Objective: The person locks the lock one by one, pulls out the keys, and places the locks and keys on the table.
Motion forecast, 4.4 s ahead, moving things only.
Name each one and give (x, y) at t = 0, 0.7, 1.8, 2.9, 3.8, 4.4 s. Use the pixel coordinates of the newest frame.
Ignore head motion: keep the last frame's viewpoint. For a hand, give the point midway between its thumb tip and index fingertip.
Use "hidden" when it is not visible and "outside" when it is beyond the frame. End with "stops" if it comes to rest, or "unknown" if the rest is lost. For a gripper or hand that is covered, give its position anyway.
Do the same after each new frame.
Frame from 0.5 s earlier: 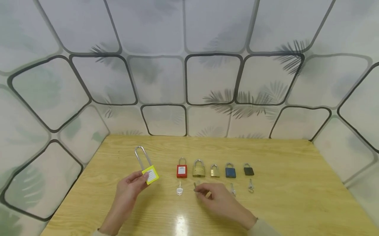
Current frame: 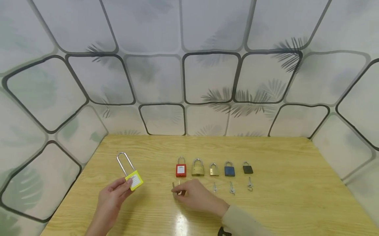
yellow padlock with long shackle: (132, 177) (135, 179) (137, 180) (138, 178) (155, 170) (162, 167)
silver key: (174, 188) (162, 187) (160, 190) stops
left hand: (132, 179) (134, 182) (137, 182) (137, 179) (152, 171) (159, 167)
right hand: (173, 194) (161, 195) (163, 197) (180, 181) (224, 175) (241, 176)

